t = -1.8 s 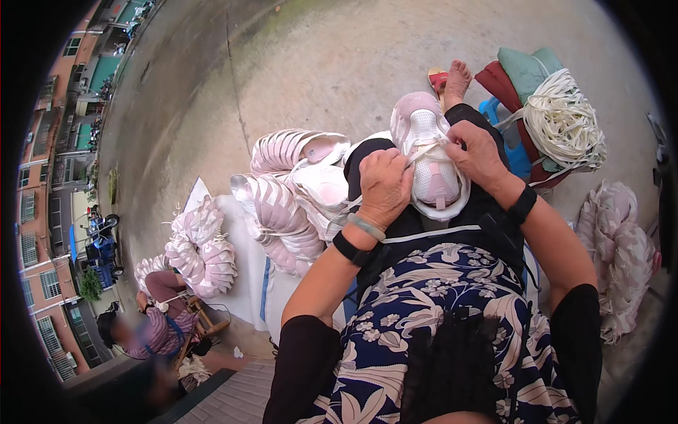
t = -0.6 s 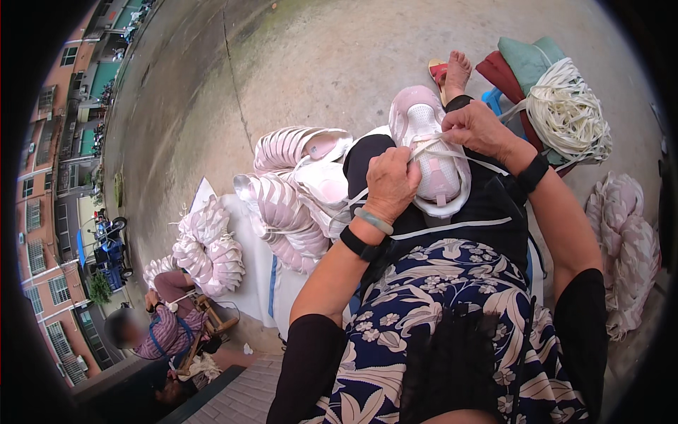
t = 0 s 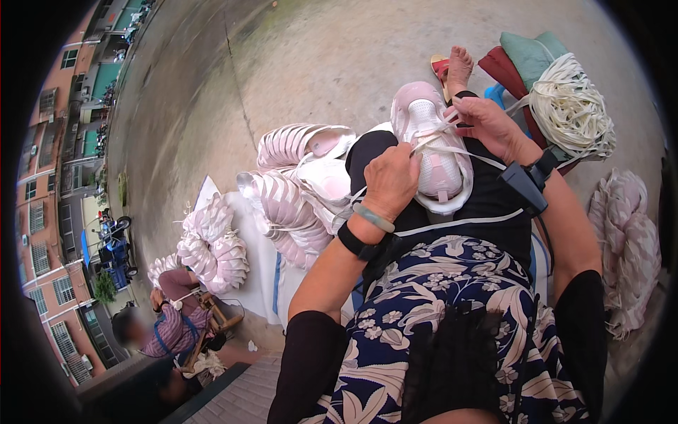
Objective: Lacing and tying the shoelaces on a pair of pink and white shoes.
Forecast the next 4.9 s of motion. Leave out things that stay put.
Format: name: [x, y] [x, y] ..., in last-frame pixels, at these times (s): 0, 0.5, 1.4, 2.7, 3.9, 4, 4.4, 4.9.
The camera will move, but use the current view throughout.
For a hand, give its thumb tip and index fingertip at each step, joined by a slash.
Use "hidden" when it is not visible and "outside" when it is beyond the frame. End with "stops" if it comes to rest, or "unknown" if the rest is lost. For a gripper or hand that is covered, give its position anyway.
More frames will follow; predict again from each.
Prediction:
pink and white shoe: [431, 146] [432, 147] [447, 150] [434, 147] stops
white shoelace: [430, 139] [426, 144] [443, 149] [433, 138] [430, 141] [431, 141] [433, 146] [432, 149]
left hand: [415, 158]/[408, 156] [347, 216]/[348, 218] [357, 190]/[352, 195] [220, 254]/[219, 256] [241, 208]/[240, 200] [247, 201]/[245, 192] [416, 171]/[411, 144] [432, 175]/[422, 142]
right hand: [455, 102]/[449, 112] [442, 116]/[440, 123] [490, 144]/[495, 147] [633, 232]/[636, 221] [579, 180]/[578, 183] [572, 177]/[571, 179] [460, 166]/[453, 165] [440, 168]/[434, 173]

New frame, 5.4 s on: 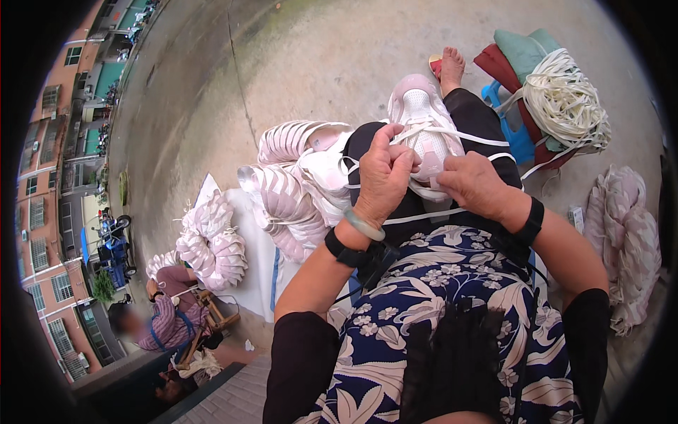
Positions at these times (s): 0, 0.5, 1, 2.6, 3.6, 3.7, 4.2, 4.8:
pink and white shoe: [425, 136] [424, 136] [424, 134] [418, 132] [418, 136] [418, 137] [412, 140] [413, 142]
white shoelace: [425, 128] [423, 128] [428, 127] [421, 121] [431, 167] [431, 168] [440, 167] [441, 169]
left hand: [408, 151]/[400, 130] [403, 151]/[398, 132] [427, 137]/[416, 109] [440, 124]/[403, 81] [465, 233]/[455, 236] [465, 231]/[455, 234] [495, 236]/[485, 234] [491, 240]/[480, 237]
right hand: [446, 186]/[447, 186] [438, 197]/[442, 190] [444, 127]/[435, 126] [431, 112]/[427, 111] [461, 115]/[466, 102] [453, 123]/[457, 107] [425, 126]/[427, 126] [426, 114]/[427, 107]

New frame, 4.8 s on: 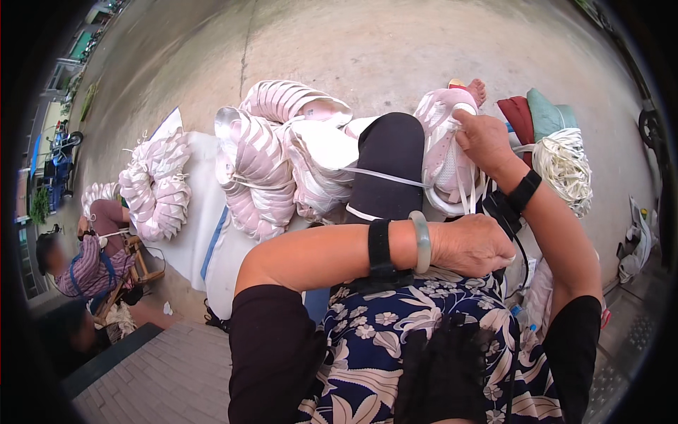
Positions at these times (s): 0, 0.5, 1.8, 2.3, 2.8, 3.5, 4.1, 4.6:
pink and white shoe: [448, 151] [453, 151] [463, 147] [468, 147] [462, 149] [466, 147] [452, 148] [457, 146]
white shoelace: [466, 185] [466, 179] [458, 180] [468, 190] [489, 183] [474, 151] [455, 144] [461, 143]
left hand: [502, 265]/[490, 260] [498, 261]/[489, 255] [494, 251]/[485, 250] [527, 281]/[503, 286] [515, 312]/[527, 299] [375, 191]/[370, 193] [291, 129]/[287, 135] [436, 139]/[439, 134]
right hand: [461, 130]/[463, 125] [452, 136]/[453, 137] [484, 128]/[483, 132] [453, 122]/[463, 120] [486, 141]/[480, 144] [569, 194]/[559, 188] [561, 223]/[562, 216] [491, 174]/[488, 159]

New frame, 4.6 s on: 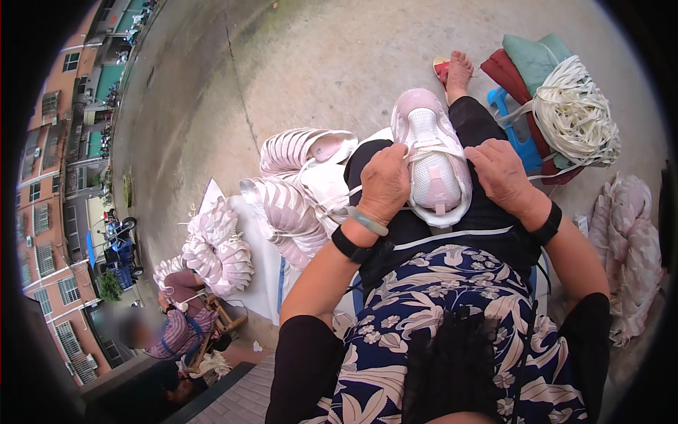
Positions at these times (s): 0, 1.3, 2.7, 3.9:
left hand: [406, 159]/[407, 152] [214, 232]/[216, 237] [388, 159]/[390, 167] [397, 152]/[399, 158]
right hand: [480, 168]/[469, 156] [641, 192]/[640, 192] [453, 136]/[452, 141] [458, 149]/[462, 146]

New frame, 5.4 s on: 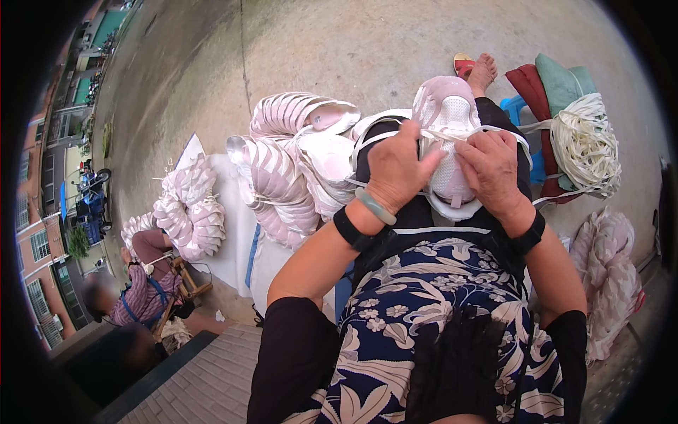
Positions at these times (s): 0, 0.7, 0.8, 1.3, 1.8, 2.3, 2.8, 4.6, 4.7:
left hand: [436, 156]/[416, 139] [429, 155]/[434, 139] [428, 152]/[433, 132] [434, 160]/[438, 142] [415, 125]/[412, 118] [402, 119]/[404, 130] [426, 118]/[426, 140] [268, 207]/[266, 204] [247, 222]/[246, 221]
right hand: [463, 159]/[462, 150] [442, 147]/[445, 145] [442, 147]/[443, 145] [569, 213]/[572, 218] [544, 213]/[548, 208] [494, 176]/[492, 156] [552, 204]/[551, 213] [467, 172]/[488, 135] [469, 167]/[490, 132]

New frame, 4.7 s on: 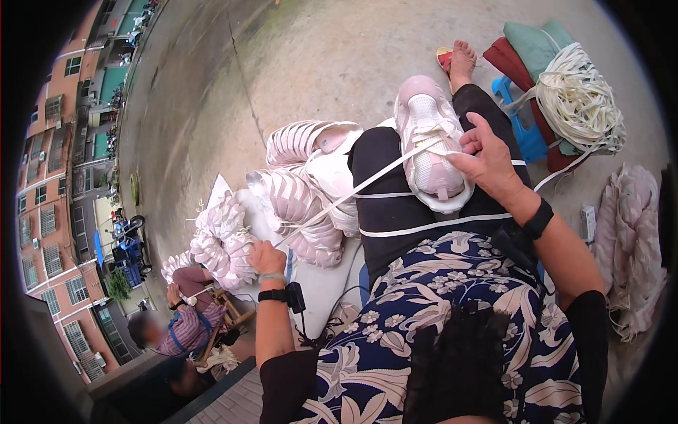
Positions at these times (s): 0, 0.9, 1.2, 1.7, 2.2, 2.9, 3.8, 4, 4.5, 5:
pink and white shoe: [433, 143] [431, 143] [431, 143] [431, 144] [432, 145] [429, 149] [414, 157] [411, 160] [433, 148] [442, 143]
white shoelace: [427, 144] [429, 140] [431, 138] [428, 144] [432, 145] [438, 160] [430, 183] [419, 180] [434, 145] [440, 146]
left hand: [272, 246]/[271, 245] [429, 163]/[429, 145] [427, 159]/[423, 145] [388, 179]/[383, 183] [371, 190]/[369, 191] [449, 270]/[439, 267] [406, 277]/[403, 273] [379, 259]/[376, 256] [295, 215]/[296, 209] [282, 230]/[274, 234]
right hand: [451, 157]/[466, 118] [441, 131]/[446, 134] [445, 133]/[454, 136] [448, 129]/[450, 127] [479, 156]/[485, 154] [446, 156]/[444, 144] [425, 135]/[422, 129] [426, 130]/[415, 125] [609, 167]/[608, 145] [604, 206]/[611, 210]

